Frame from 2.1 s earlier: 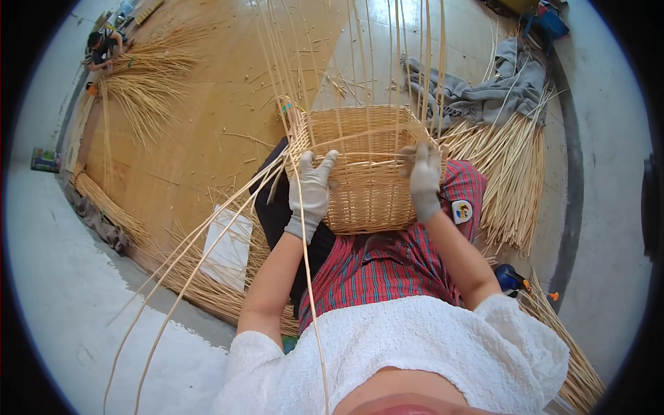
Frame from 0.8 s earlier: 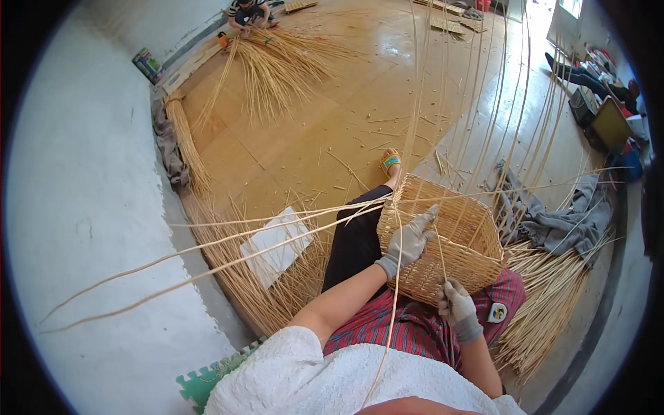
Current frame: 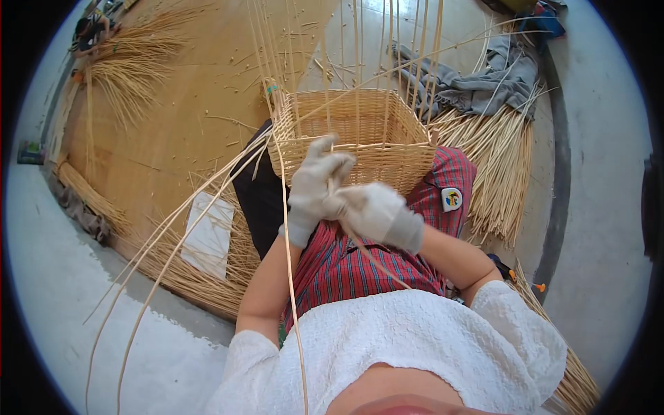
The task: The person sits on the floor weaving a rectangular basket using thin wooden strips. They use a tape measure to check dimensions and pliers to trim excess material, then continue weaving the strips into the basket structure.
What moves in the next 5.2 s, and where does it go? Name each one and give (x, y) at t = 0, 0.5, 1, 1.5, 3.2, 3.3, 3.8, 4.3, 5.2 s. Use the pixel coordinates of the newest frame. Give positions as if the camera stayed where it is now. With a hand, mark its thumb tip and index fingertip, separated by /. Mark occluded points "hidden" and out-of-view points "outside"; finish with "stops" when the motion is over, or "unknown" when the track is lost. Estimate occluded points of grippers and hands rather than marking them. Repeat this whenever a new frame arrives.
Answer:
rectangular woven basket: (353, 145) (350, 156) (351, 158) (356, 158) (357, 150) (357, 153) (355, 156) (372, 157) (361, 152)
red-handled pliers: hidden hidden hidden hidden hidden hidden hidden (422, 246) (454, 257)
thin wooden strip: (363, 249) (268, 238) (284, 271) (304, 259) (328, 238) (325, 244) (294, 244) (265, 229) (303, 247)
left hand: (343, 167)/(342, 146) (276, 150)/(277, 146) (300, 160)/(296, 147) (311, 154)/(298, 140) (324, 150)/(316, 144) (318, 147)/(312, 133) (288, 161)/(289, 140) (280, 149)/(288, 126) (290, 162)/(296, 138)
right hand: (333, 195)/(339, 198) (307, 145)/(322, 135) (319, 131)/(314, 126) (321, 137)/(309, 129) (324, 134)/(312, 130) (324, 136)/(312, 128) (351, 152)/(344, 135) (441, 241)/(444, 241) (441, 254)/(442, 258)

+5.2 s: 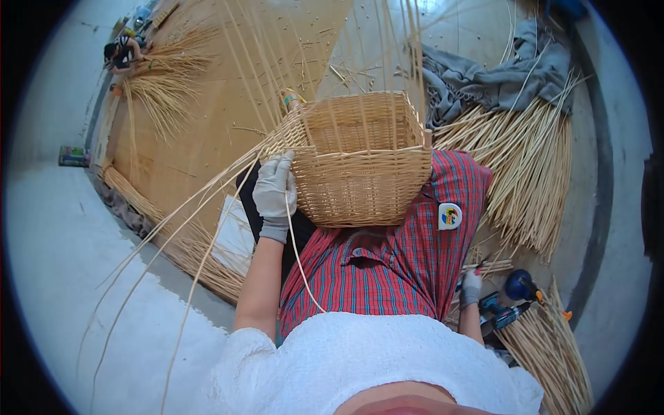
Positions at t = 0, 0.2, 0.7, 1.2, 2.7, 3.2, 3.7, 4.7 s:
red-handled pliers: (478, 270) (523, 207) (297, 138) (288, 143) hidden hidden hidden hidden
thin wooden strip: (297, 254) (309, 253) (319, 251) (321, 252) (313, 231) (297, 293) hidden hidden
left hand: (286, 174)/(289, 151) (293, 176)/(298, 149) (301, 171)/(305, 148) (306, 166)/(305, 148) (299, 157)/(297, 142) (222, 255)/(216, 245) (273, 315)/(269, 317) (285, 162)/(280, 148)
right hand: (467, 266)/(468, 270) (506, 202)/(518, 192) (317, 117)/(308, 110) (302, 125)/(288, 116) (489, 184)/(503, 174) (464, 139)/(462, 128) (280, 217)/(266, 203) (340, 167)/(333, 168)

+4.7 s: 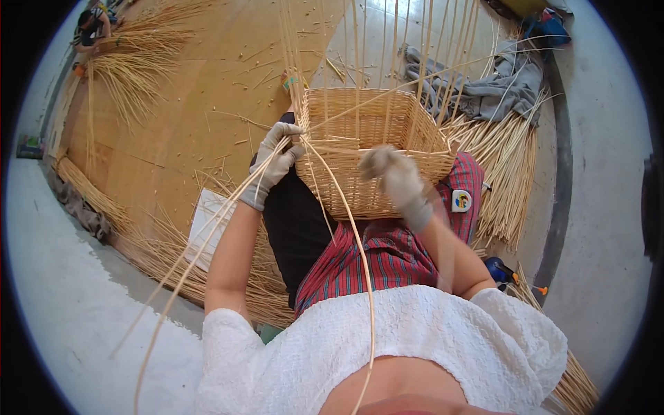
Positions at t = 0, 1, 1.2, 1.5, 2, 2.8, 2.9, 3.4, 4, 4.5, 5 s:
rectangular woven basket: (373, 150) (378, 151) (378, 150) (375, 150) (374, 151) (381, 153) (378, 154) (382, 156) (388, 155) (381, 154) (380, 152)
thin wooden strip: (425, 197) (421, 252) (394, 285) (384, 220) (411, 202) stops
left hand: (305, 148)/(301, 134) (306, 141)/(300, 130) (304, 140)/(299, 131) (308, 145)/(299, 134) (309, 135)/(297, 133) (335, 128)/(334, 132) (335, 127)/(332, 132) (357, 128)/(335, 126) (360, 134)/(339, 124) (283, 149)/(286, 147) (323, 166)/(317, 153)
right hand: (378, 159)/(370, 160) (337, 186)/(334, 180) (305, 191)/(306, 188) (289, 213)/(281, 212) (383, 121)/(378, 114) (364, 88)/(368, 62) (355, 68)/(367, 36) (397, 141)/(382, 126) (366, 185)/(358, 184) (342, 154)/(351, 135) (347, 140)/(344, 132)

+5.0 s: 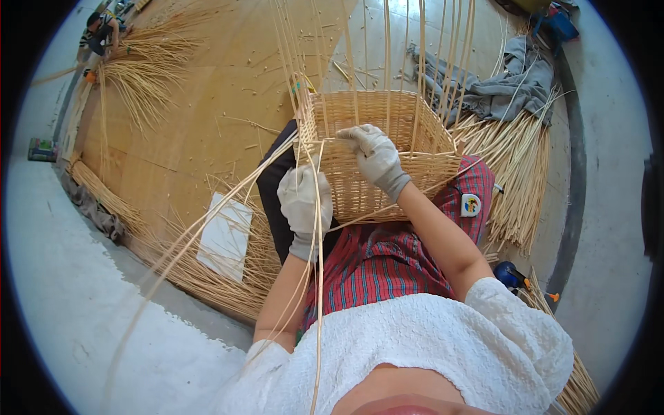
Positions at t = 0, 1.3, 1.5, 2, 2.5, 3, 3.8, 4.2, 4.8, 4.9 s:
thin wooden strip: hidden hidden hidden (431, 145) (418, 263) (366, 297) (441, 245) (374, 202) hidden hidden
left hand: (323, 172)/(317, 159) (288, 155)/(281, 158) (295, 171)/(286, 167) (323, 155)/(304, 142) (320, 148)/(305, 141) (310, 148)/(303, 142) (310, 134)/(300, 137) (297, 157)/(287, 145) (241, 292)/(236, 295) (249, 293)/(235, 299)
right hand: (347, 144)/(344, 137) (327, 198)/(309, 182) (284, 216)/(276, 204) (385, 137)/(374, 140) (342, 179)/(336, 166) (311, 194)/(311, 187) (329, 232)/(320, 235) (356, 202)/(340, 220) (308, 200)/(306, 178) (314, 196)/(313, 176)

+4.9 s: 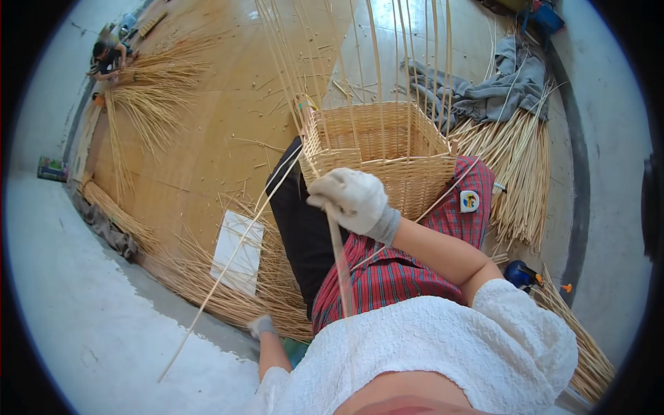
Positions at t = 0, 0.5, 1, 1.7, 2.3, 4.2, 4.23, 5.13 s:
rectangular woven basket: (380, 161) (373, 163) (368, 155) (373, 160) stops
left hand: (262, 306)/(248, 312) (314, 173)/(303, 160) (313, 176)/(305, 159) (314, 164)/(306, 152) (311, 155)/(307, 149) (325, 155)/(312, 142) (326, 155)/(314, 142) (315, 161)/(309, 146)
right hand: (320, 198)/(318, 180) (333, 198)/(325, 179) (316, 178)/(309, 157) (303, 222)/(289, 212) (292, 126)/(288, 123) (376, 148)/(368, 154) (382, 144)/(374, 151) (459, 148)/(458, 141)

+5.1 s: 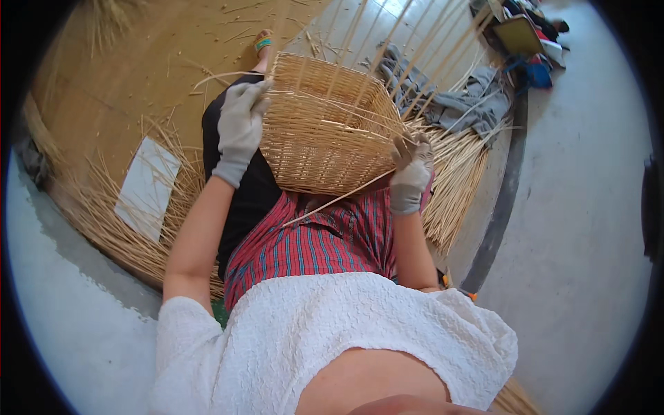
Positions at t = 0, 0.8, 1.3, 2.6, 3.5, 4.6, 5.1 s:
rectangular woven basket: (330, 127) (339, 121) (338, 115) (331, 112) (333, 112) (328, 107) (333, 113)
white and blue tape measure: hidden (378, 179) (352, 169) (334, 115) (297, 147) (284, 186) (289, 190)
left hand: (270, 103)/(270, 85) (294, 81)/(300, 54) (353, 167)/(348, 161) (270, 63)/(266, 52) (270, 48)/(283, 40) (287, 43)/(290, 30) (308, 70)/(315, 38)
right hand: (418, 143)/(419, 136) (373, 178)/(373, 165) (351, 146)/(337, 141) (335, 87)/(321, 89) (300, 120)/(287, 129) (282, 163)/(271, 172) (290, 167)/(282, 177)

